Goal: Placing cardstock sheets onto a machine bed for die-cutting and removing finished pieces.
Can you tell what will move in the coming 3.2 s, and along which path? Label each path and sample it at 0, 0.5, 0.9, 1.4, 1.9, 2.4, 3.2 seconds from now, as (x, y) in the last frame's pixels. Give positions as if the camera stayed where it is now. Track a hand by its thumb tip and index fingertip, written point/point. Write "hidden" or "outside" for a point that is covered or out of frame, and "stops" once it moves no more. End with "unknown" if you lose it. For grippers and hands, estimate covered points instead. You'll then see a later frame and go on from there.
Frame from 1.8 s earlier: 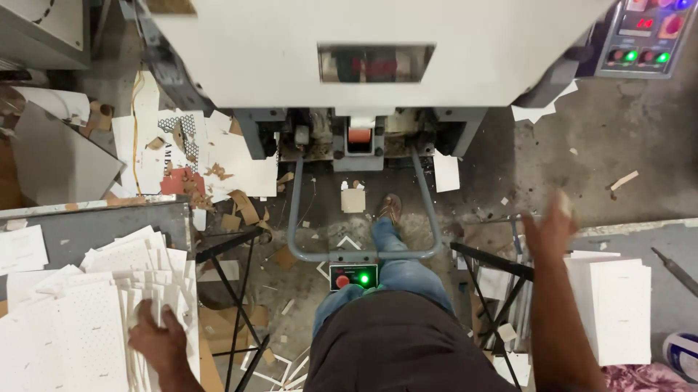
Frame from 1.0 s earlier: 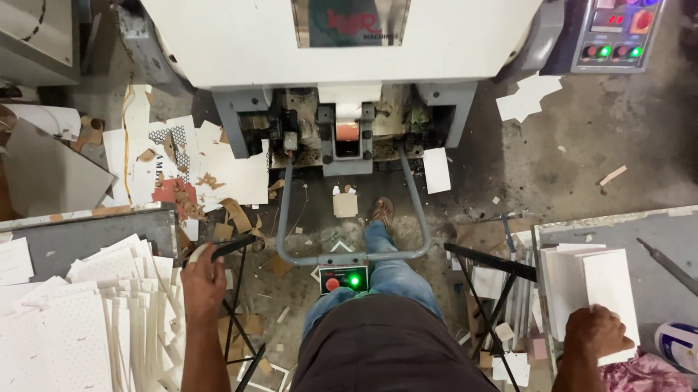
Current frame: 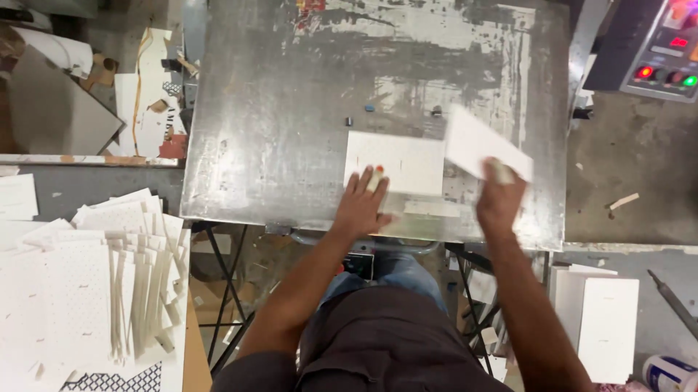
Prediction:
white dotted cardstock sheet: (395, 164) (320, 230) (109, 243) (73, 289) (71, 297) stops
white dotted cardstock sheet: (487, 147) (387, 145) (384, 143) (67, 320) stops
white dotted cardstock sheet: (609, 329) (609, 329) (609, 329) (609, 329) (609, 329) (608, 339) (644, 235)
left hand: (393, 218)/(384, 178) (297, 248)/(310, 230) (95, 293)/(100, 278) (120, 316)/(96, 316) (183, 260)/(171, 245) (238, 233)/(234, 218) (398, 172)/(401, 142)
right hand: (490, 176)/(484, 163) (392, 171)/(385, 157) (384, 173)/(382, 148) (429, 95)/(440, 69) (544, 294)/(597, 306) (572, 339)/(581, 350) (630, 258)/(624, 251)

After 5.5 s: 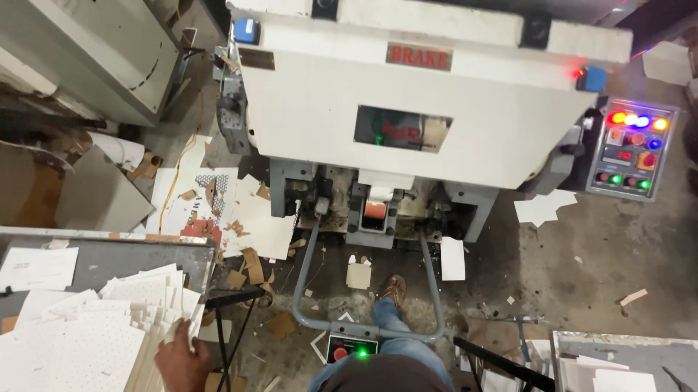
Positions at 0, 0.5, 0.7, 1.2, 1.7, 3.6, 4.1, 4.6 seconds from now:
white dotted cardstock sheet: hidden hidden hidden (413, 159) (379, 261) (104, 378) stops
white dotted cardstock sheet: (625, 382) (625, 382) (622, 349) (615, 248) (404, 218) hidden hidden hidden
left hand: (194, 337)/(184, 318) (248, 303)/(248, 285) (274, 293)/(276, 276) (403, 214)/(408, 190) (381, 308)/(375, 270) (203, 336)/(197, 321) (261, 319)/(261, 305) (360, 245)/(371, 233)

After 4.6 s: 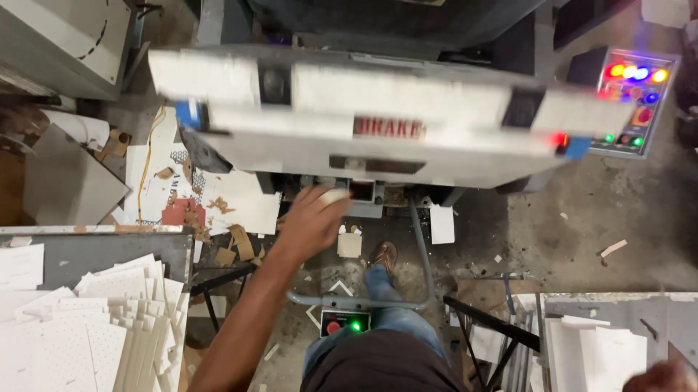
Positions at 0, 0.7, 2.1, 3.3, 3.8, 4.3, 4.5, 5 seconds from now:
white dotted cardstock sheet: hidden (360, 241) (82, 360) (91, 350) (91, 350) (91, 350) (91, 350) hidden
white dotted cardstock sheet: hidden (369, 183) (372, 112) (372, 112) (372, 112) (354, 233) (334, 248) (124, 271)
white dotted cardstock sheet: (616, 359) (616, 359) (616, 359) (613, 363) (598, 202) (385, 189) (375, 183) (376, 181)
left hand: (339, 214)/(349, 201) (354, 285)/(354, 255) (147, 346)/(125, 349) (280, 268)/(283, 252) (401, 188)/(402, 163) (355, 277)/(361, 254) (327, 283)/(340, 268) (112, 329)/(123, 310)
right hand: (653, 354)/(667, 346) (391, 220)/(381, 207) (488, 169)/(497, 155) (598, 377)/(605, 378) (609, 250)/(606, 251) (402, 216)/(391, 203) (393, 212)/(384, 200) (386, 214)/(381, 192)

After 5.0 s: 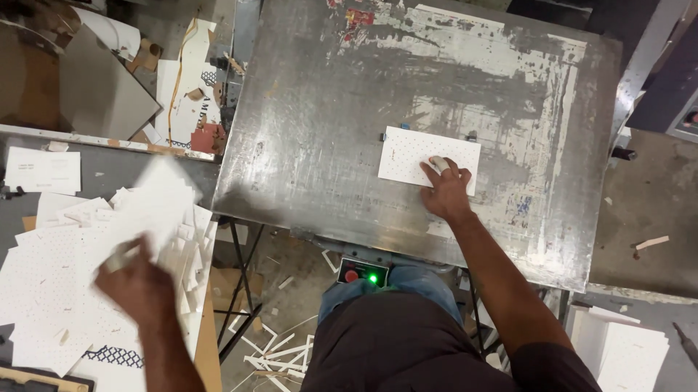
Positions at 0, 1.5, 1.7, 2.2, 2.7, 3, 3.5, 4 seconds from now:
white dotted cardstock sheet: (153, 212) (114, 288) (114, 288) (114, 288) (114, 288) (114, 288) hidden hidden
white dotted cardstock sheet: (429, 160) hidden hidden (476, 40) (415, 202) (378, 243) (148, 218) (111, 280)
white dotted cardstock sheet: (635, 359) (633, 373) (622, 373) (553, 290) (452, 170) (424, 166) (422, 169) (438, 120)
left hand: (139, 263)/(150, 247) (240, 240)/(244, 224) (250, 235)/(253, 219) (375, 170)/(393, 154) (409, 242)/(402, 198) (351, 257)/(362, 235) (130, 272)/(130, 254) (150, 292)/(114, 295)
right hand: (424, 191)/(423, 166) (599, 389)/outside (586, 379)/(599, 386) outside (464, 193)/(459, 183) (427, 192)/(422, 177) (417, 198)/(425, 170) (436, 141)/(451, 115)

